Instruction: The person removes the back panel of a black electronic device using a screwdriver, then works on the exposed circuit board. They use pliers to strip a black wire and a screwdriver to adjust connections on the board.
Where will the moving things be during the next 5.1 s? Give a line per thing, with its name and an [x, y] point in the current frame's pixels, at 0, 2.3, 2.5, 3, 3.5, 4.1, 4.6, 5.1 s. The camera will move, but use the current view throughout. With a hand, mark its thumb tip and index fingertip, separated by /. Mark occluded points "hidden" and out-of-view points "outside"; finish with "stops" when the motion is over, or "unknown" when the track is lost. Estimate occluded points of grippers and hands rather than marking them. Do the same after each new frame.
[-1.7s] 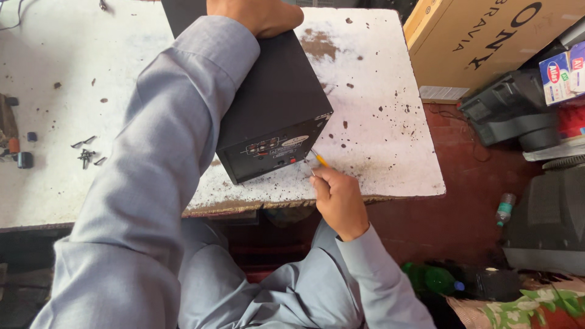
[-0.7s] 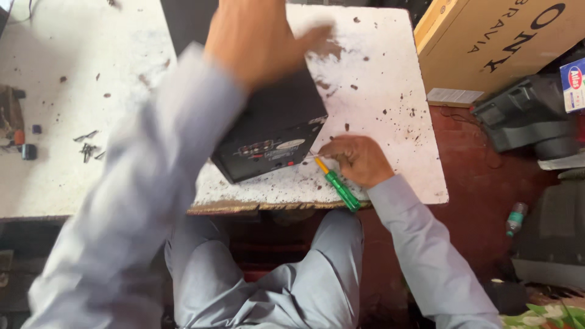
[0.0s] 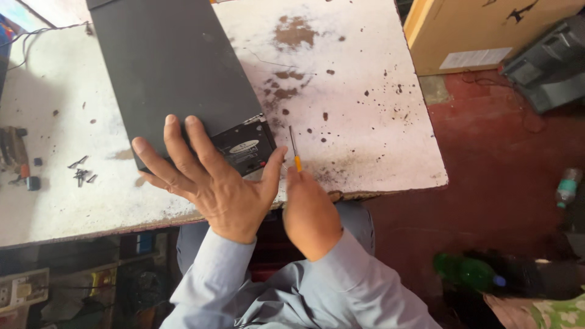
back panel with circuit board: [239, 154] [239, 154] [239, 154] [226, 149] [235, 153] [236, 153] [241, 154] [247, 154]
green and yellow screwdriver: [298, 166] [289, 145] [287, 140] [275, 132] [292, 138] [359, 149] stops
thin metal rod: hidden [277, 159] [281, 155] hidden hidden [308, 158] [307, 157] hidden
left hand: [281, 149]/[191, 121] [235, 18]/outside [258, 170]/[187, 112] [280, 149]/[188, 146] [282, 151]/[204, 149] [290, 155]/[195, 182] [290, 158]/[199, 184] [291, 159]/[204, 185]
right hand: [294, 192]/[291, 170] [313, 160]/[286, 155] [312, 156]/[289, 150] [302, 144]/[285, 147] [310, 153]/[299, 151] [303, 164]/[304, 152] [289, 152]/[292, 145] [293, 153]/[297, 145]

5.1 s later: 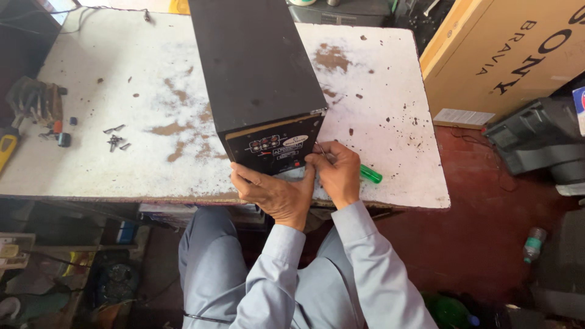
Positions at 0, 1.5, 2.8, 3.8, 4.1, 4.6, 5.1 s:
black speaker cabinet: [259, 71] [259, 71] [259, 71] [251, 87] [259, 87] [254, 83] [254, 83]
back panel with circuit board: [273, 147] [309, 199] [278, 193] [291, 193] [292, 186] [275, 183] [267, 186]
thin metal rod: hidden hidden [350, 200] [352, 211] [357, 200] [353, 195] [350, 187]
left hand: [309, 158]/[234, 168] [293, 227]/[287, 216] [303, 240]/[300, 234] [239, 140]/[199, 97] [227, 138]/[202, 104] [259, 213]/[261, 205] [255, 225]/[253, 209]
right hand: [311, 155]/[314, 149] [345, 204]/[351, 181] [344, 201]/[330, 199] [340, 205]/[345, 209] [343, 191]/[346, 181] [342, 190]/[341, 179] [340, 189]/[339, 175]

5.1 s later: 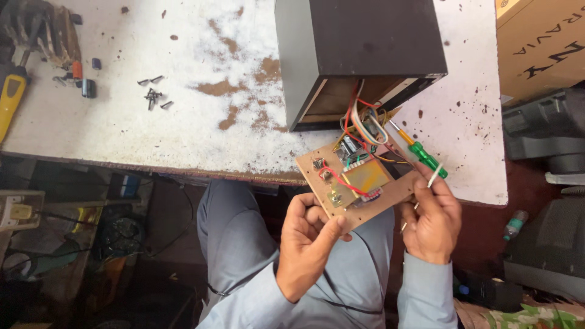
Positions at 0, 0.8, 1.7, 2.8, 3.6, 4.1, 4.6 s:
back panel with circuit board: [358, 175] [407, 183] [362, 172] [348, 187] [341, 187] [338, 162] [335, 161]
thin metal rod: [431, 180] [492, 228] [364, 243] [413, 222] [390, 235] [377, 196] [367, 164]
left hand: [340, 216]/[330, 196] [337, 192]/[347, 197] [329, 205]/[362, 180] [312, 157]/[347, 163] [312, 158]/[336, 161] [307, 144]/[321, 142] [289, 187]/[289, 157]
right hand: [420, 181]/[417, 164] [392, 226]/[484, 204] [374, 202]/[379, 190] [365, 229]/[381, 196] [361, 236]/[376, 199] [366, 201]/[368, 173] [364, 178]/[370, 160]

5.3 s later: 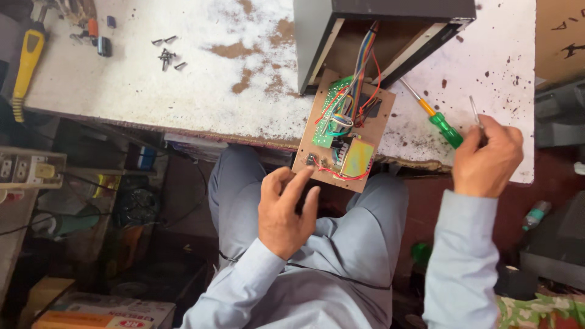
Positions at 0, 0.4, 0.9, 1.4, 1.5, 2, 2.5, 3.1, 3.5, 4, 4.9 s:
thin black cable: [315, 271] [315, 271] [315, 271] [315, 271] [315, 271] [315, 271] [291, 245] [288, 268] [306, 268] [324, 274] [322, 265]
left hand: [315, 190]/[307, 168] [315, 178]/[317, 168] [317, 176]/[312, 168] [302, 179]/[288, 171] [304, 177]/[295, 166] [306, 174]/[318, 166] [305, 221]/[296, 234] [288, 266]/[289, 263] [286, 265]/[286, 256] [281, 261]/[281, 258] [215, 262]/[215, 256]
right hand: [476, 133]/[479, 122] [480, 126]/[479, 117] [445, 148]/[442, 150] [335, 179]/[332, 167] [341, 182]/[341, 173] [365, 214]/[363, 208] [320, 227]/[315, 219] [305, 268]/[302, 257] [327, 277]/[327, 267] [399, 299]/[399, 301] [473, 285]/[472, 280]

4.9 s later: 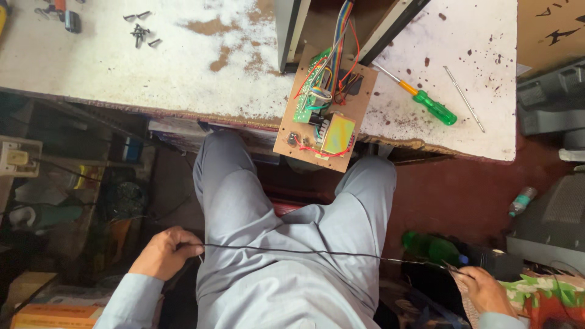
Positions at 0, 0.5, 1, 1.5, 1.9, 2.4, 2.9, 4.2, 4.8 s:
green and yellow screwdriver: [420, 97] [420, 97] [420, 97] [420, 99] [395, 186] [321, 201] [313, 193] [311, 182] [306, 183]
thin black cable: [306, 252] [287, 258] stops
left hand: [199, 252]/[199, 246] [289, 190]/[287, 159] [295, 160]/[303, 153] [294, 158]/[302, 151] [294, 154]/[301, 150] [278, 140]/[297, 141] [279, 142]/[296, 142] [282, 147]/[302, 148] [282, 142]/[302, 144]
right hand: [457, 270]/[457, 265] [411, 235]/[413, 225] [443, 134]/[446, 126] [415, 107]/[424, 95] [392, 201]/[394, 181] [319, 215]/[322, 188] [309, 213]/[317, 187] [305, 214]/[317, 181] [300, 211]/[313, 182]

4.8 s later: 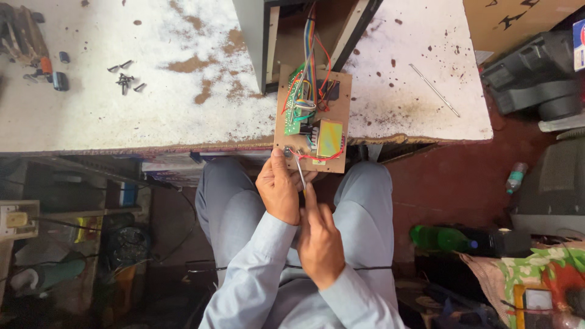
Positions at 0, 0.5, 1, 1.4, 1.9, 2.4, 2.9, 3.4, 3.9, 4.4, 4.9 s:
green and yellow screwdriver: [304, 186] [321, 192] [318, 187] [313, 184] [314, 175] [317, 182] [310, 177] [311, 182] [306, 176] [310, 184] [308, 175]
right hand: [304, 215]/[311, 185] [321, 218]/[326, 188] [322, 217]/[324, 188] [313, 215]/[318, 183] [314, 210]/[320, 177] [318, 211]/[323, 180] [311, 210]/[317, 178] [314, 213]/[318, 183] [306, 209]/[315, 173] [313, 217]/[317, 187] [306, 208]/[314, 175]

